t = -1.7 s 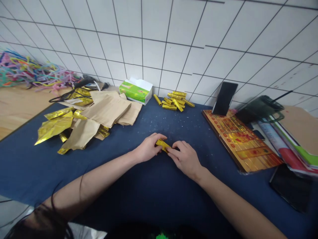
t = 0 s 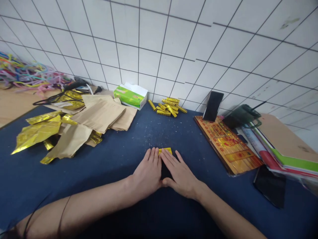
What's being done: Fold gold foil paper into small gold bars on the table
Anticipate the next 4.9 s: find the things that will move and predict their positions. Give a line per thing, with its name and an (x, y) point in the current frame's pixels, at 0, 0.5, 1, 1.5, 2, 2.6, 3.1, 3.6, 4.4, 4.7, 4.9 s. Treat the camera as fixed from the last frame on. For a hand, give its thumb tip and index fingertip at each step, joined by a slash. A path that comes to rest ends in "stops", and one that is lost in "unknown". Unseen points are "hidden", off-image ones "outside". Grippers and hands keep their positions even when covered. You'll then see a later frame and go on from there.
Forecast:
left hand: (168, 182)/(163, 155) (166, 188)/(160, 156) (164, 186)/(163, 154) (160, 185)/(159, 154) (159, 185)/(159, 155) unknown
right hand: (161, 183)/(160, 154) (164, 175)/(166, 153) (165, 174)/(165, 153) (161, 174)/(161, 150) (162, 170)/(164, 150) (161, 169)/(163, 149) (161, 169)/(162, 150) (161, 169)/(163, 149) (162, 171)/(162, 152) (163, 170)/(163, 151) (157, 176)/(159, 151)

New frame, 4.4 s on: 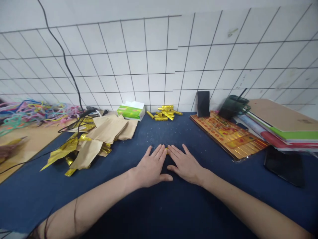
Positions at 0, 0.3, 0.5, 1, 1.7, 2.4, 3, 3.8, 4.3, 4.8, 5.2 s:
right hand: (167, 168)/(165, 151) (168, 166)/(166, 150) (163, 172)/(161, 150) (167, 168)/(166, 151) (163, 172)/(162, 152) (166, 169)/(167, 151) (167, 168)/(167, 151) unknown

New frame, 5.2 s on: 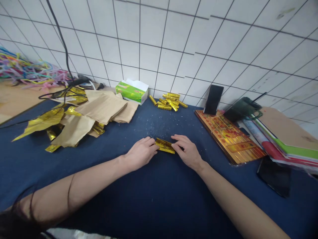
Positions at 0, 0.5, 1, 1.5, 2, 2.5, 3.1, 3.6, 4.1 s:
left hand: (156, 151)/(158, 150) (158, 147)/(158, 149) (158, 147)/(158, 149) (158, 143)/(156, 145) (157, 142)/(153, 143) (157, 142)/(153, 142) (157, 150)/(158, 148) (162, 159)/(161, 150) (162, 160)/(159, 149)
right hand: (173, 144)/(172, 148) (170, 153)/(171, 155) (170, 150)/(169, 153) (172, 148)/(171, 150) (172, 146)/(173, 148) (172, 146)/(173, 147) (172, 147)/(171, 149) (168, 157)/(163, 151) (168, 162)/(166, 155)

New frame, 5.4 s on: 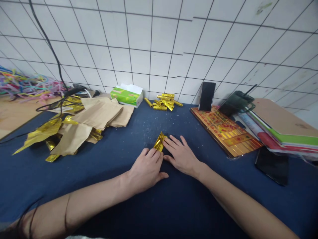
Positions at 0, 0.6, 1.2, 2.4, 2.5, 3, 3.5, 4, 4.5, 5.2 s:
left hand: (169, 175)/(163, 159) (165, 175)/(164, 156) (167, 177)/(163, 156) (170, 172)/(163, 154) (170, 172)/(163, 154) (170, 171)/(164, 154) (169, 170)/(160, 156) (167, 171)/(159, 159) (165, 180)/(156, 165) (166, 177)/(160, 161)
right hand: (164, 156)/(161, 142) (160, 167)/(158, 147) (167, 135)/(165, 136) (175, 144)/(175, 147) (175, 144)/(175, 148) (175, 148)/(175, 152) (165, 162)/(159, 152) (164, 159)/(161, 149) (165, 159)/(162, 147) (164, 166)/(155, 156)

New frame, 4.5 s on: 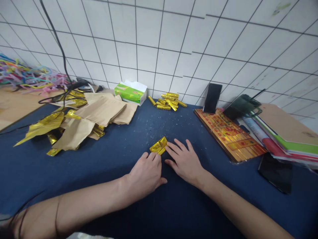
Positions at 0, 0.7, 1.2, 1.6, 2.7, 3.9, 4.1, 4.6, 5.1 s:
folded gold foil paper: (159, 147) (160, 146) (160, 147) (160, 145) (162, 144) (166, 143) (166, 144) (167, 143) (166, 147)
left hand: (166, 181)/(158, 165) (167, 178)/(162, 161) (165, 178)/(159, 164) (166, 178)/(163, 160) (167, 176)/(163, 163) (162, 163)/(163, 151) (162, 163)/(163, 150) (164, 165)/(164, 148) (158, 155)/(162, 146)
right hand: (167, 159)/(165, 148) (166, 167)/(158, 156) (172, 152)/(169, 144) (167, 157)/(163, 146) (166, 158)/(164, 146) (167, 163)/(168, 154) (167, 163)/(168, 156) (164, 171)/(167, 159) (157, 181)/(158, 161)

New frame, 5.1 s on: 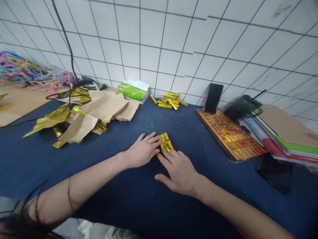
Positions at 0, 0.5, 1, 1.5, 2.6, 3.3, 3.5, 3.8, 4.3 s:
right hand: (156, 175)/(158, 156) (154, 178)/(158, 160) (157, 175)/(156, 163) (175, 146)/(167, 140) (169, 147)/(165, 149) (170, 145)/(168, 146) (169, 147)/(168, 149) (170, 145)/(168, 145) (170, 146)/(168, 148)

